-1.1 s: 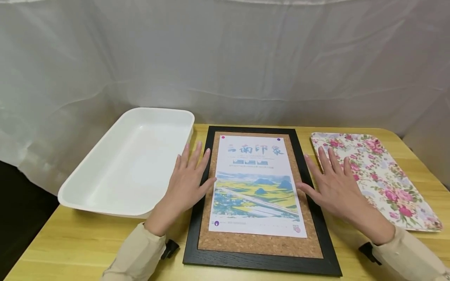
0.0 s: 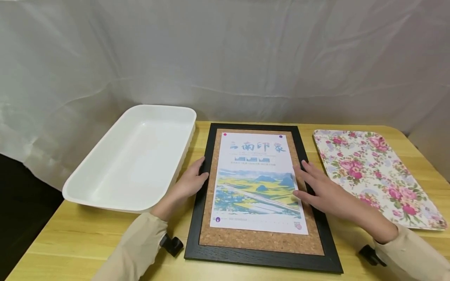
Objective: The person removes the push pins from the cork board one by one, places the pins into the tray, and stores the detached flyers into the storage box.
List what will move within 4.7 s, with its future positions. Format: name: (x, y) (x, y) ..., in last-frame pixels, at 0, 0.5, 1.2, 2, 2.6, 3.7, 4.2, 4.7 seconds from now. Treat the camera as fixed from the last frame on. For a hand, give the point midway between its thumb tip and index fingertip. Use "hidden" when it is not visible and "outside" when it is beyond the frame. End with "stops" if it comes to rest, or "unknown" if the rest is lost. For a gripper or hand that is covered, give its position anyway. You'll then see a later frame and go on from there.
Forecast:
right hand: (294, 179) (291, 182) (298, 211) (300, 228) stops

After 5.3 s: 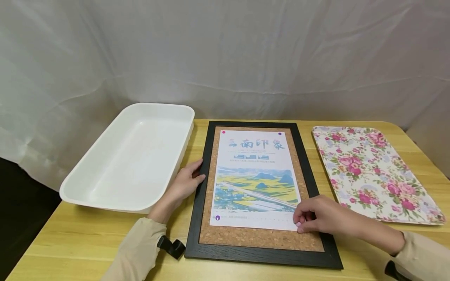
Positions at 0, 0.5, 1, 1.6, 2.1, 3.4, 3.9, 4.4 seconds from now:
light pink push pin: (298, 225) (298, 224) (297, 216) (300, 209) (305, 183) (318, 142) (318, 136) hidden
right hand: (297, 228) (297, 226) (297, 217) (297, 211) (303, 185) (317, 143) (318, 134) (322, 130)

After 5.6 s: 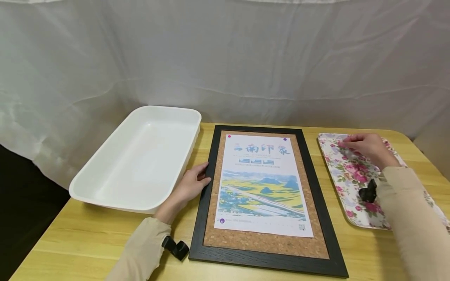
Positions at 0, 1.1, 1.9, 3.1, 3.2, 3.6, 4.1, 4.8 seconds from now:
right hand: (343, 143) (339, 150) (343, 149) (308, 147) (300, 151) (280, 170) (263, 188) (236, 210)

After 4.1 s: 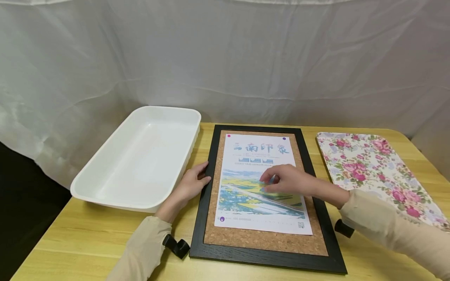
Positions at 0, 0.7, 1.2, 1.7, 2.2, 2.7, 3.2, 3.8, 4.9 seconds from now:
right hand: (263, 187) (236, 209) (225, 210) (225, 219) (225, 222) (226, 221) (223, 221) stops

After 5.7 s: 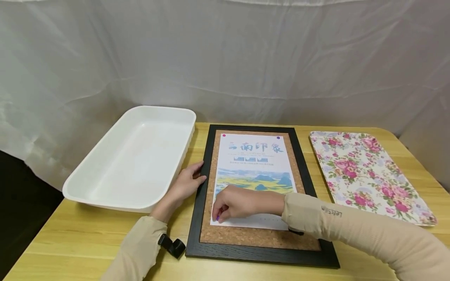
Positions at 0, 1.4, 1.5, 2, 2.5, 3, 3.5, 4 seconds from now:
purple push pin: (217, 218) hidden hidden (219, 218) (222, 207) hidden hidden hidden
right hand: (217, 222) (215, 216) (216, 216) (220, 220) (223, 208) (236, 184) (254, 151) (283, 124)

